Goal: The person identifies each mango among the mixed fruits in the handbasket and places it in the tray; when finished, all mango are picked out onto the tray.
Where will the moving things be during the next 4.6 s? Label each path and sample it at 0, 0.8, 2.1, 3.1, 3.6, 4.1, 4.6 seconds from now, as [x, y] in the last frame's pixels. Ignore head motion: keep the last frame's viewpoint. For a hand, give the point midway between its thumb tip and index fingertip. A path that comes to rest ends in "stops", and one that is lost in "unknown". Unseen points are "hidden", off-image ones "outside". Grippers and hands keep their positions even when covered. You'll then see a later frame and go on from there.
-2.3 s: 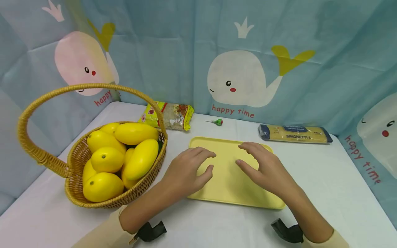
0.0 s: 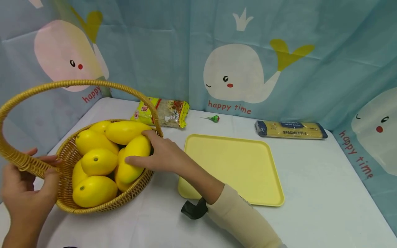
yellow mango: [134, 158] [139, 151] [178, 141] [195, 139] stops
right hand: [130, 145] [139, 145] [175, 134] [195, 132] [196, 130] [198, 130] [199, 127]

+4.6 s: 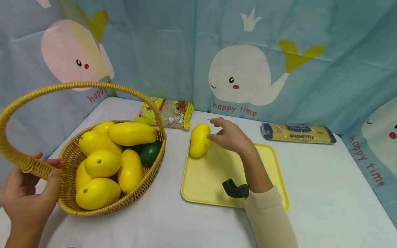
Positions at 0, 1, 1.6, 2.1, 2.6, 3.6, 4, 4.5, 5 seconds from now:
yellow mango: [132, 134] [128, 134] [125, 136] [124, 140] [125, 137] [134, 144] [137, 142] [136, 136] [134, 140]
right hand: [203, 129] [124, 125] [120, 133] [122, 140] [124, 137] [137, 142] [141, 144] [123, 133] [129, 137]

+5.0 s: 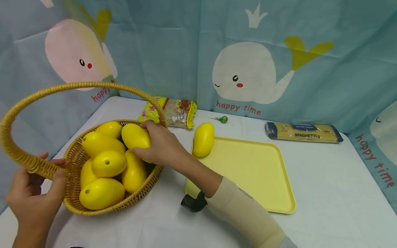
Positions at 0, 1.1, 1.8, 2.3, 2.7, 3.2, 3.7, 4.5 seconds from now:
yellow mango: [137, 140] [157, 144] [177, 144] [198, 139] [220, 129] [228, 139] [222, 139] [223, 139]
right hand: [132, 137] [157, 134] [174, 133] [196, 129] [219, 120] [227, 130] [222, 130] [224, 126]

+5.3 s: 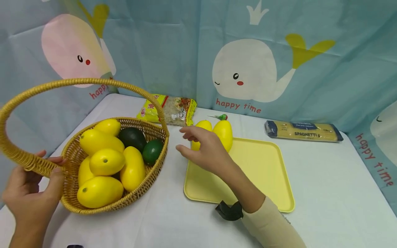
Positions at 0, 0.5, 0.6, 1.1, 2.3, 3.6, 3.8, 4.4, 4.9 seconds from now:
yellow mango: [107, 162] [107, 162] [106, 161] [102, 158] [111, 146] [116, 153] [122, 155] [141, 155] [164, 151]
right hand: [173, 140] [118, 159] [110, 160] [103, 160] [112, 144] [116, 146] [123, 149] [142, 147] [165, 144]

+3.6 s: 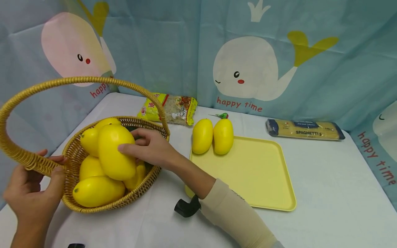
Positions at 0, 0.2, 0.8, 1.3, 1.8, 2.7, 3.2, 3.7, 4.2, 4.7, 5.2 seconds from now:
yellow mango: [117, 152] [123, 154] [141, 154] [165, 150] [187, 147] [226, 124] [244, 129] [244, 140] stops
right hand: [117, 145] [123, 148] [143, 146] [165, 143] [189, 141] [229, 121] [248, 121] [246, 133] [246, 133] [247, 133] [253, 129]

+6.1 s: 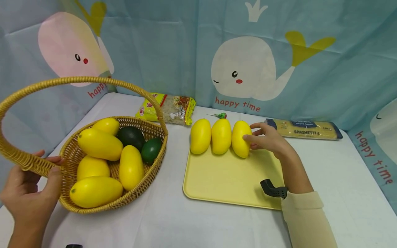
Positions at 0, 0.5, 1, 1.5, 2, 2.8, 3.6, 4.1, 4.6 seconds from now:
yellow mango: [100, 145] [100, 145] [100, 145] [98, 143] [98, 144] [98, 141] [105, 148] [117, 150] [137, 148]
right hand: [244, 132] [245, 124] [169, 135] [96, 144] [96, 140] [96, 136] [107, 143] [122, 146] [142, 145]

